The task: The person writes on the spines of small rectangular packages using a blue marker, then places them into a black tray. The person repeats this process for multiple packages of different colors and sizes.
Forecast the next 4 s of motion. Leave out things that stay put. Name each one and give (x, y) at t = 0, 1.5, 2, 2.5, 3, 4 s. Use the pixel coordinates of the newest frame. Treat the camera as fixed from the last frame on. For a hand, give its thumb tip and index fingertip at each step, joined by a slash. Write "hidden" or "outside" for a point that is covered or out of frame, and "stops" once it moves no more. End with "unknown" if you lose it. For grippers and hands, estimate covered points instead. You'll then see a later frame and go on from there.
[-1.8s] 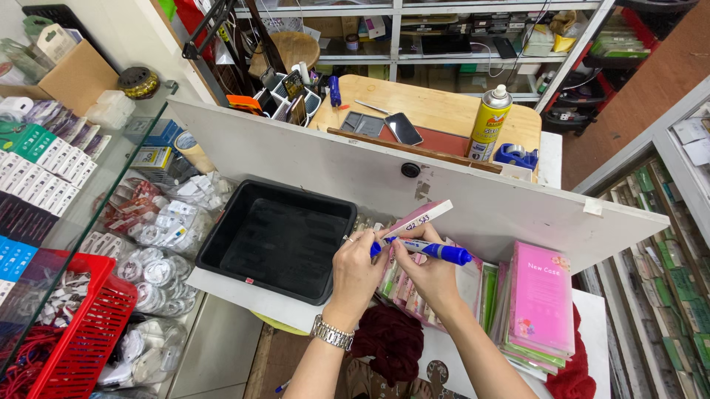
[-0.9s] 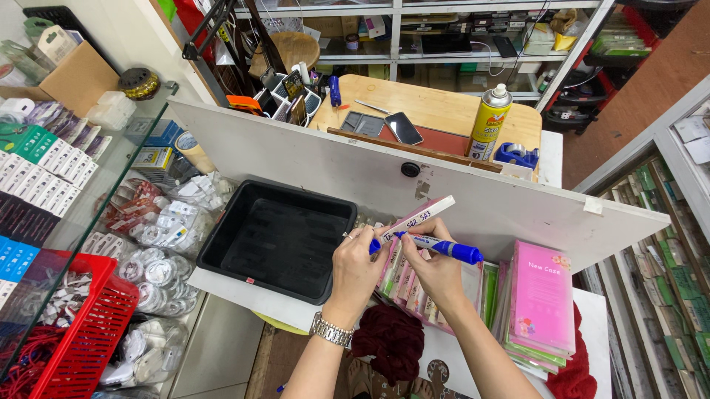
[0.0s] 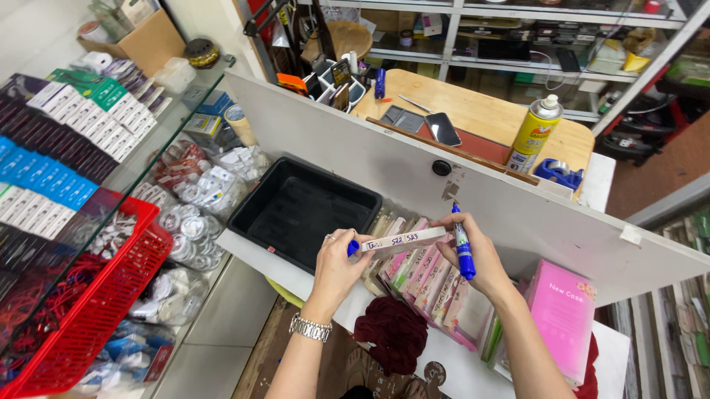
blue marker: (461, 244) (320, 212) (402, 226) (467, 300) (473, 305) (503, 251)
blue marker cap: (353, 247) (257, 200) (354, 213) (443, 274) (447, 289) (392, 244)
pink-edged package marked S22/S23: (404, 239) (274, 186) (271, 197) stops
pink package marked Note: (472, 310) (472, 310) (472, 310) (477, 278) (481, 282) (434, 237)
left hand: (371, 251)/(366, 244) (267, 202)/(253, 187) (368, 217)/(360, 215) (451, 283)/(446, 272) (455, 297)/(453, 290) (404, 258)/(394, 250)
right hand: (437, 242)/(445, 223) (305, 208)/(312, 201) (388, 215)/(395, 207) (458, 300)/(474, 287) (473, 311)/(483, 290) (470, 238)/(469, 233)

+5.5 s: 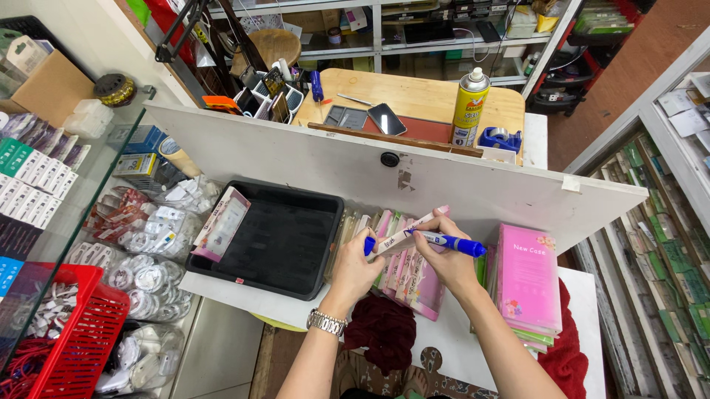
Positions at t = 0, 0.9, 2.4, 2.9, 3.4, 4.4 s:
blue marker: (448, 241) (455, 241) (464, 233) (464, 235) (442, 223) (272, 231)
blue marker cap: (368, 245) (368, 246) (367, 246) (365, 247) (309, 245) (207, 241)
pink package marked Note: (408, 232) (408, 232) (408, 233) (406, 235) (338, 215) (227, 215)
left hand: (380, 256)/(370, 251) (384, 256)/(373, 252) (380, 256)/(370, 251) (378, 258)/(368, 254) (323, 248)/(313, 245) (216, 242)/(203, 238)
right hand: (415, 233)/(420, 231) (419, 234)/(425, 233) (428, 226)/(433, 224) (429, 228)/(434, 228) (422, 204)/(421, 194) (258, 230)/(257, 228)

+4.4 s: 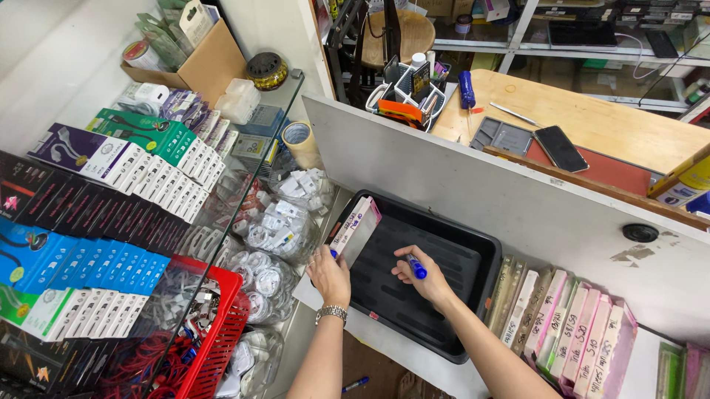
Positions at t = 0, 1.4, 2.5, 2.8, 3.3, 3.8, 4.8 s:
blue marker: (415, 266) (614, 373) (628, 349) (666, 348) (633, 333) (626, 330) (637, 333)
blue marker cap: (333, 254) (580, 358) (569, 321) (539, 311) (543, 311) stops
pink package marked S20 Ultra: (617, 355) (611, 361) (587, 332) (576, 318) (582, 312) stops
left hand: (341, 257)/(330, 250) (603, 361)/(577, 343) (575, 336)/(572, 310) (554, 320)/(548, 308) (564, 322)/(551, 311) (560, 322)/(551, 308) (566, 323)/(556, 311)
right hand: (401, 262)/(397, 257) (598, 360)/(619, 354) (623, 352)/(618, 325) (642, 326)/(644, 303) (597, 320)/(600, 321) (592, 318)/(596, 319) (601, 321)/(605, 322)

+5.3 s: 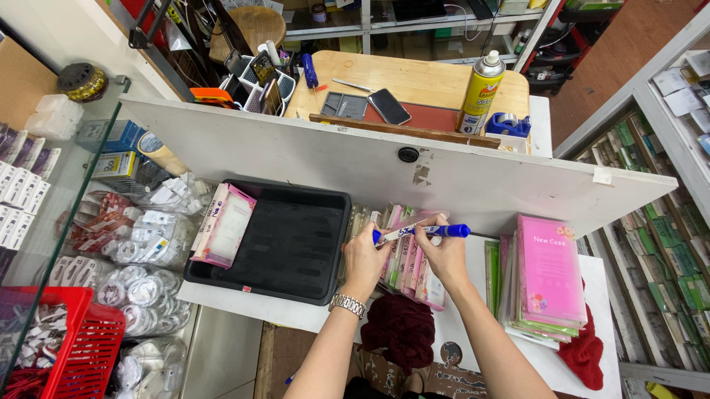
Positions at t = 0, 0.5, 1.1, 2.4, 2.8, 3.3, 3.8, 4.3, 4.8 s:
blue marker: (443, 231) (480, 222) (453, 235) (261, 286) (302, 269) (444, 264) (456, 276) (497, 261) (445, 228)
blue marker cap: (376, 236) (375, 238) (362, 238) (206, 285) (255, 256) (403, 257) (419, 262) (416, 256) (388, 249)
pink package marked S20 Ultra: (410, 228) (409, 230) (404, 236) (240, 273) (234, 279) stops
pale package marked S10: (433, 283) (433, 283) (433, 283) (433, 283) (433, 283) (436, 256) (449, 259) (453, 241) (424, 235)
left hand: (393, 240)/(383, 236) (392, 241)/(381, 237) (383, 241)/(368, 239) (220, 274)/(211, 281) (270, 246)/(262, 250) (415, 258)/(408, 255) (433, 268)/(423, 256) (426, 266)/(417, 254) (393, 258)/(388, 247)
right hand: (417, 229)/(421, 229) (454, 211)/(454, 215) (435, 231)/(437, 213) (243, 295)/(247, 273) (282, 264)/(286, 247) (432, 255)/(446, 244) (436, 280)/(449, 262) (474, 251)/(471, 239) (421, 230)/(423, 230)

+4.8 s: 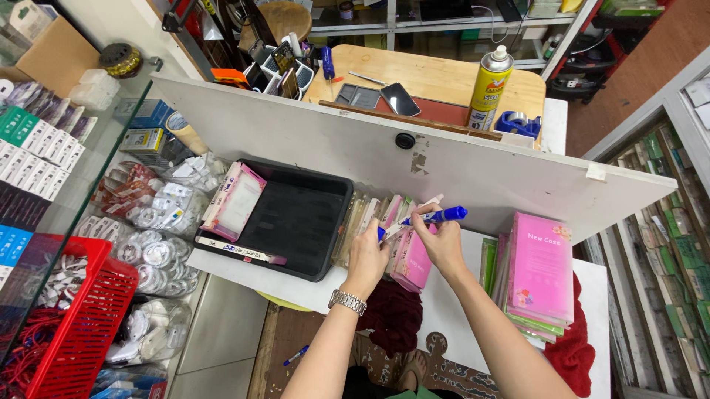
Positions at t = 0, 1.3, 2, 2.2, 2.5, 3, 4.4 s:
blue marker: (437, 216) (439, 215) (440, 214) (438, 211) (456, 208) (343, 206) (354, 205)
blue marker cap: (380, 233) (381, 232) (381, 231) (380, 231) (367, 229) (284, 219) (316, 210)
pale package marked S10: (410, 217) (412, 215) (412, 215) (410, 215) (398, 208) (315, 191) (249, 204)
left hand: (385, 242)/(381, 230) (388, 241)/(383, 227) (387, 240)/(382, 230) (386, 241)/(382, 231) (378, 236)/(371, 227) (292, 214)/(287, 213) (330, 206)/(324, 208)
right hand: (413, 215)/(416, 217) (415, 213)/(420, 218) (416, 212)/(421, 215) (415, 211)/(421, 216) (434, 199)/(432, 196) (324, 206)/(330, 196) (340, 194)/(340, 190)

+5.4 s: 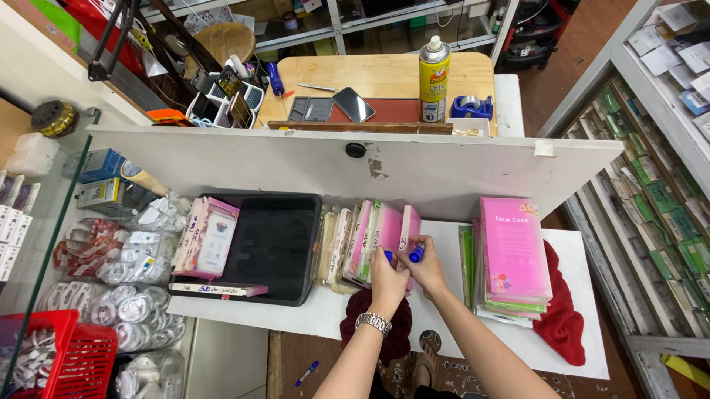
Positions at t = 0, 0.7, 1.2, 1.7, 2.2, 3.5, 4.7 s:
blue marker: (417, 253) (432, 213) (400, 219) (397, 220) (407, 215) (414, 212) (245, 232)
blue marker cap: (389, 256) (368, 244) (350, 245) (351, 245) (353, 245) (350, 243) (200, 253)
bright pink package marked S20: (408, 236) (390, 233) (372, 239) (372, 239) (374, 237) (372, 235) (206, 223)
left hand: (405, 266)/(389, 254) (376, 252)/(369, 238) (362, 251)/(352, 240) (360, 250)/(353, 239) (363, 251)/(354, 239) (357, 247)/(352, 239) (212, 247)/(199, 247)
right hand: (396, 255)/(412, 241) (401, 219)/(401, 218) (375, 225)/(381, 224) (376, 227)/(382, 225) (381, 221)/(387, 222) (387, 210)/(388, 211) (231, 235)/(236, 227)

